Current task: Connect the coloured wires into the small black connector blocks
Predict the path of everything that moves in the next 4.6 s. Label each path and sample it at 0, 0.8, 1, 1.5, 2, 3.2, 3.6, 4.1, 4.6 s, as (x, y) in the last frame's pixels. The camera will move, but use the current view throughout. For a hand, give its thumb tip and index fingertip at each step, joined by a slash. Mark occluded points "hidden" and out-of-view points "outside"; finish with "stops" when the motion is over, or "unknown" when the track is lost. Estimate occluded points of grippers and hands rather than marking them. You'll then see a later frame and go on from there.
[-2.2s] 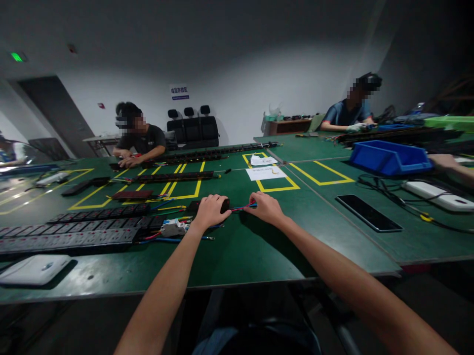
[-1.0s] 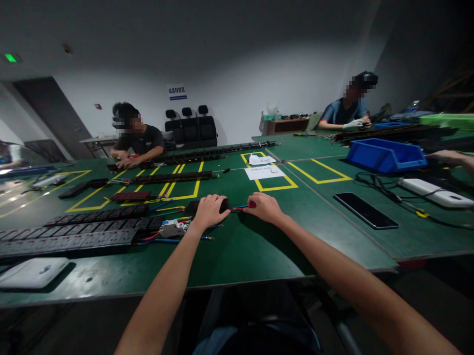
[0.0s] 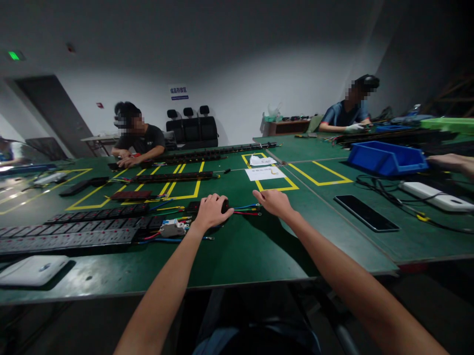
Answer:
right hand: (254, 191)/(262, 204) (248, 202)/(257, 207) (247, 205)/(257, 206) (247, 207)/(256, 204) (254, 200)/(261, 204) (251, 201)/(254, 200) (251, 203)/(251, 202) stops

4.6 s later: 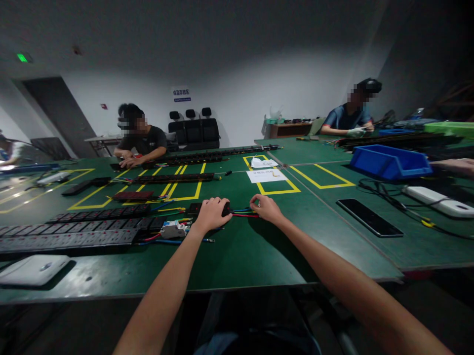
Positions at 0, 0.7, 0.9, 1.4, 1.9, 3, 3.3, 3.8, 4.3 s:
right hand: (252, 205)/(251, 205) (251, 207)/(252, 206) (251, 207)/(251, 208) (250, 207)/(250, 211) (250, 206)/(248, 210) (250, 204)/(253, 208) (249, 205)/(253, 207) (250, 202)/(254, 207) (265, 197)/(267, 199)

